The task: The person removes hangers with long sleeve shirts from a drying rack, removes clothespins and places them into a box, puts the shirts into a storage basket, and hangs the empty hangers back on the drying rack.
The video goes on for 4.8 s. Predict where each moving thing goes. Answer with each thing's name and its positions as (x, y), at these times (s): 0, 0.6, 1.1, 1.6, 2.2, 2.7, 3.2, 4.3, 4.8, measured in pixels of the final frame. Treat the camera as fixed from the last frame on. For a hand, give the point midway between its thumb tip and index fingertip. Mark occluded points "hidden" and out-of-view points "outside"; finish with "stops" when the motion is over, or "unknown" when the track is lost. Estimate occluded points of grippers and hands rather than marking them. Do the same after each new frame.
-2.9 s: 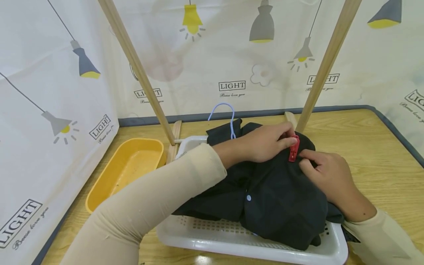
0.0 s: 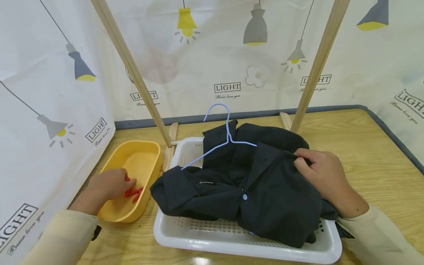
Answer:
left hand: (134, 183) (138, 184) (147, 160) (185, 164) (188, 168) (188, 168) (188, 169) (182, 169) (175, 167)

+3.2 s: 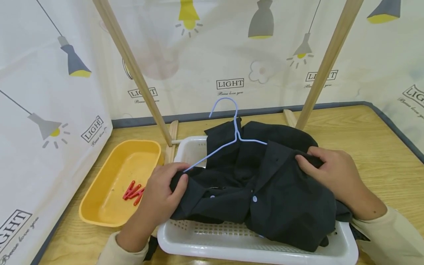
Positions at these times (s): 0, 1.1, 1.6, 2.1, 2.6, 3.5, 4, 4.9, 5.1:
left hand: (191, 170) (185, 170) (178, 168) (171, 168) (164, 169) (168, 173) (170, 173) stops

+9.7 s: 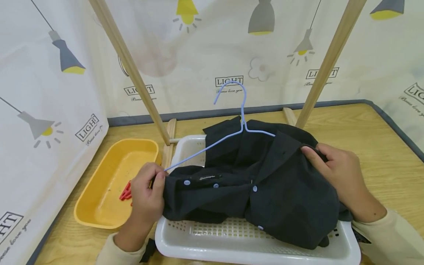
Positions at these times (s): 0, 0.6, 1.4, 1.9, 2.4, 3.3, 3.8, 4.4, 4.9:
left hand: (167, 173) (167, 172) (163, 162) (172, 162) (175, 163) (174, 163) (171, 161) (170, 166) (171, 170)

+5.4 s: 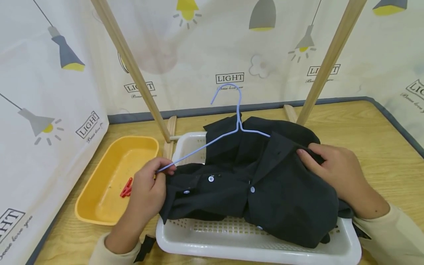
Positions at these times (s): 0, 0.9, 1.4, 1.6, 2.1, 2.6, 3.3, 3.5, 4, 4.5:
light blue wire hanger: (239, 128) (241, 123) (239, 122) (239, 122) (237, 122) (235, 121) (226, 119) (227, 119) (223, 121) (211, 121)
left hand: (170, 167) (160, 162) (158, 162) (156, 163) (154, 162) (152, 161) (147, 160) (151, 156) (150, 151) (138, 147)

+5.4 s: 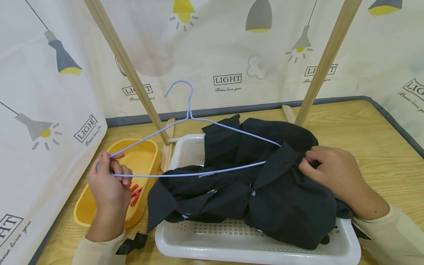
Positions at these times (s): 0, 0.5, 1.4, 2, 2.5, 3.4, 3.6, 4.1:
light blue wire hanger: (189, 116) (188, 113) (232, 134) (235, 133) (248, 118) (277, 82) (284, 73) (317, 26)
left hand: (117, 150) (120, 150) (150, 152) (152, 153) (170, 161) (183, 172) stops
right hand: (306, 165) (304, 164) (293, 147) (299, 177) (318, 146) (337, 137) (340, 134) (377, 108)

